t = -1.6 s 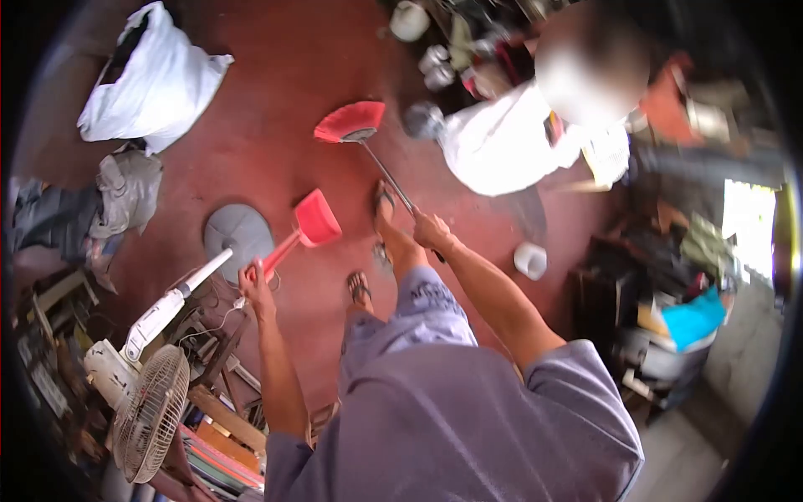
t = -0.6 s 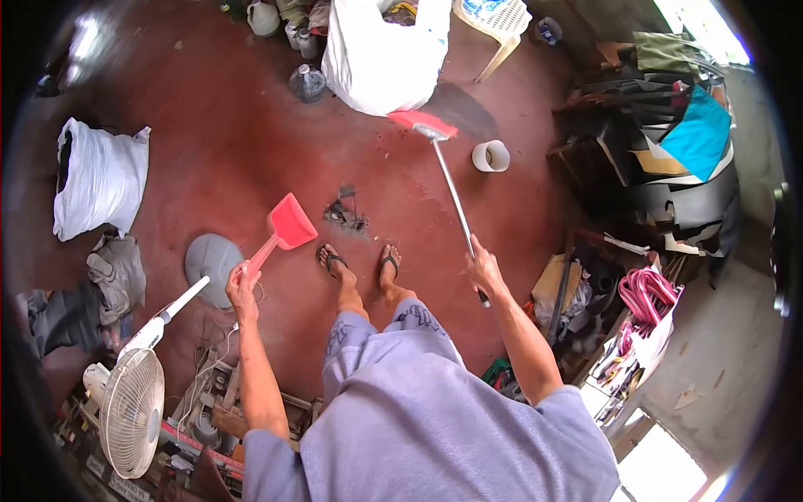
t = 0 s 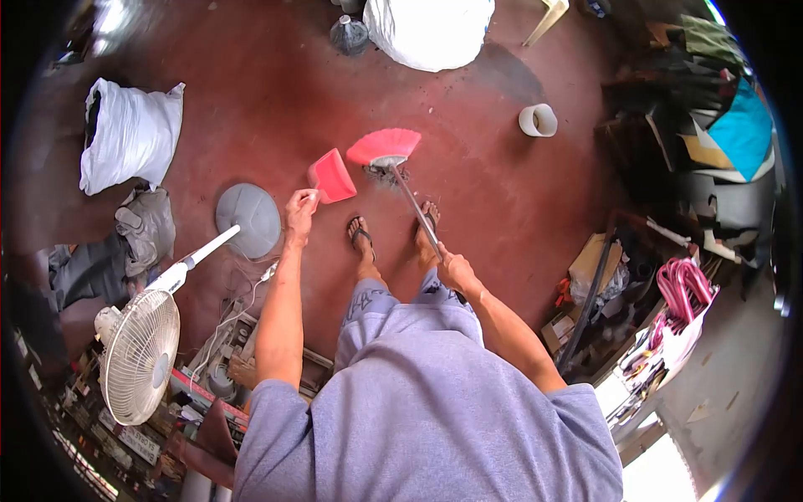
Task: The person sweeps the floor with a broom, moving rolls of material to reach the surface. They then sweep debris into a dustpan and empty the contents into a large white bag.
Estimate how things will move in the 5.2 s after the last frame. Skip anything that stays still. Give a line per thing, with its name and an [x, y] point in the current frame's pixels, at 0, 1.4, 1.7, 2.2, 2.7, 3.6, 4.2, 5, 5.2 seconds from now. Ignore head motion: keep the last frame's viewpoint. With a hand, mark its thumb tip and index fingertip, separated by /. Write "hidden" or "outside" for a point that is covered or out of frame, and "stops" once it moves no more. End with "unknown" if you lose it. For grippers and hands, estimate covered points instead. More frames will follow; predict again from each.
red broom with metal handle: [400, 182] [400, 224] [367, 252] [426, 279] [350, 270] [355, 205] [369, 286] [382, 299] [353, 330]
red long-handled dustpan: [327, 179] [345, 228] [340, 224] [324, 236] [319, 234] [307, 267] [329, 286] [306, 331] [305, 332]
left hand: [313, 193]/[316, 191] [341, 241]/[343, 240] [345, 227]/[346, 228] [310, 237]/[312, 236] [318, 232]/[318, 231] [275, 296]/[278, 294] [314, 303]/[317, 300] [288, 350]/[291, 347] [291, 343]/[293, 340]
right hand: [442, 263]/[441, 240] [383, 292]/[388, 283] [379, 322]/[384, 300] [418, 367]/[434, 346] [339, 336]/[352, 316] [395, 272]/[392, 245] [414, 348]/[412, 323] [403, 352]/[410, 332] [388, 377]/[387, 360]

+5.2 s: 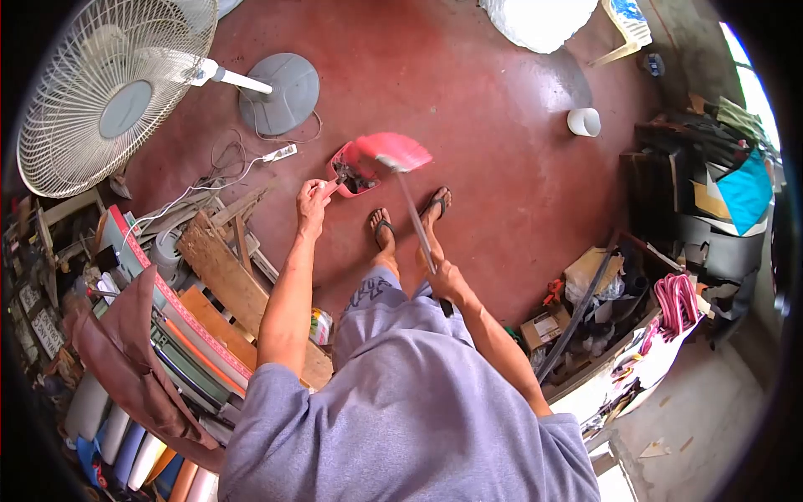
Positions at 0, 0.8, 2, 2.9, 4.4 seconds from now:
red broom with metal handle: [408, 197] [406, 214] [329, 159] [338, 165] [466, 257]
red long-handled dustpan: [349, 173] [322, 195] [299, 210] [300, 216] [324, 265]
left hand: [322, 182]/[324, 183] [297, 215]/[301, 213] [283, 239]/[288, 238] [289, 232]/[294, 230] [299, 294]/[303, 288]
right hand: [430, 273]/[432, 252] [420, 282]/[422, 273] [425, 217]/[412, 186] [407, 197]/[398, 179] [480, 333]/[486, 310]

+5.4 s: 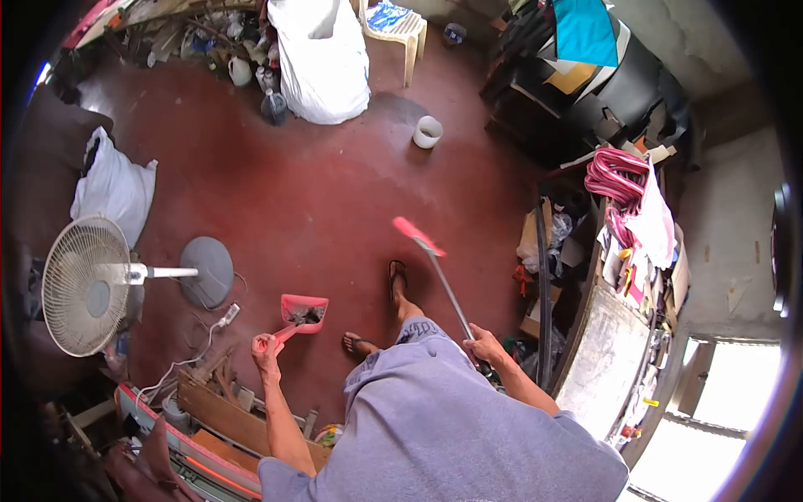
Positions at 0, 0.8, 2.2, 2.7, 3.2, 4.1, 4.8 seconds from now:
red broom with metal handle: [440, 274] [536, 187] [464, 19] [455, 42] [485, 58] [451, 42] [456, 46]
red long-handled dustpan: [299, 318] [393, 93] [417, 30] [415, 29] [418, 30] [417, 31] [410, 30]
left hand: [273, 337]/[267, 338] [356, 97]/[353, 90] [411, 35]/[410, 31] [412, 35]/[410, 31] [412, 35]/[411, 32] [416, 36]/[415, 33] [406, 35]/[405, 31]
right hand: [464, 340]/[470, 320] [532, 205]/[532, 206] [472, 32]/[474, 34] [477, 55]/[477, 56] [478, 64]/[481, 72] [460, 50]/[460, 56] [454, 50]/[455, 57]

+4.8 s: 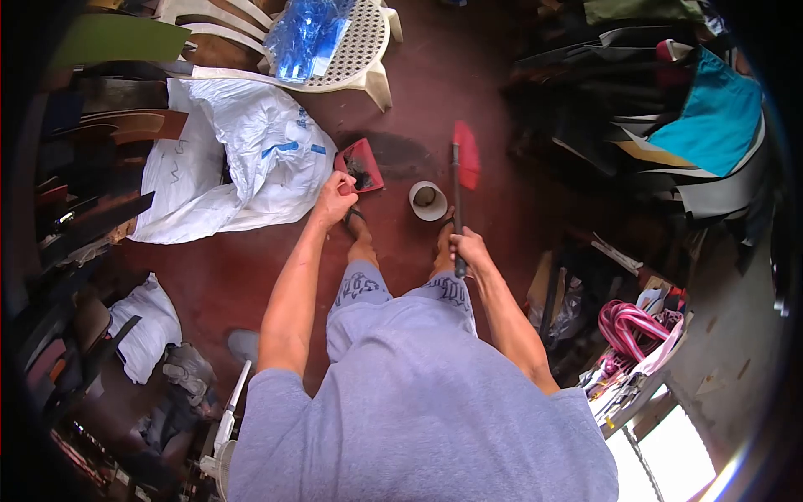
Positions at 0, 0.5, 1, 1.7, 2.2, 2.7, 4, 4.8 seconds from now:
red broom with metal handle: [458, 188] [365, 201] [389, 204] [361, 289] [353, 279] [387, 355] [485, 379] [306, 362]
red long-handled dustpan: [358, 169] [330, 176] [347, 229] [322, 275] [302, 294] [293, 312] [346, 320] [278, 322]
left hand: [353, 194]/[347, 186] [354, 198]/[346, 188] [323, 267]/[313, 263] [310, 289]/[302, 284] [294, 310]/[287, 305] [276, 330]/[272, 326] [321, 337]/[319, 326] [265, 331]/[261, 325]
right hand: [451, 237]/[454, 229] [386, 265]/[393, 246] [448, 287]/[447, 254] [413, 362]/[412, 337] [386, 335]/[384, 315] [408, 436]/[418, 418] [461, 399]/[466, 393] [334, 423]/[340, 406]

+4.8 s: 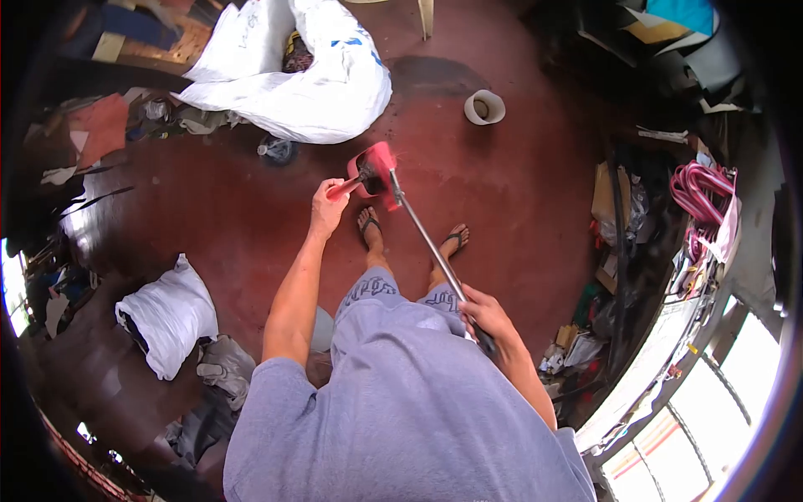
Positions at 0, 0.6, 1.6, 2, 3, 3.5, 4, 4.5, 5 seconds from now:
red broom with metal handle: [412, 216] [377, 189] [486, 297] [468, 284] [457, 271] [459, 282] [376, 266] [199, 271] [134, 242]
red long-handled dustpan: [365, 176] [307, 182] [185, 363] [144, 125] [250, 20] [229, 202] [174, 381] [131, 293] [136, 198]
left hand: [346, 193]/[341, 183] [289, 204]/[282, 195] [68, 369]/[67, 360] [25, 295]/[33, 291] [162, 263]/[176, 242] [93, 377]/[100, 366] [135, 365]/[129, 363] [125, 276]/[123, 263] [134, 187]/[137, 183]
right hand: [461, 307]/[461, 286] [389, 253]/[396, 243] [500, 352]/[504, 341] [499, 361]/[505, 350] [505, 364]/[513, 349] [514, 367]/[521, 343] [468, 335]/[462, 301] [262, 316]/[256, 288] [152, 267]/[153, 257]

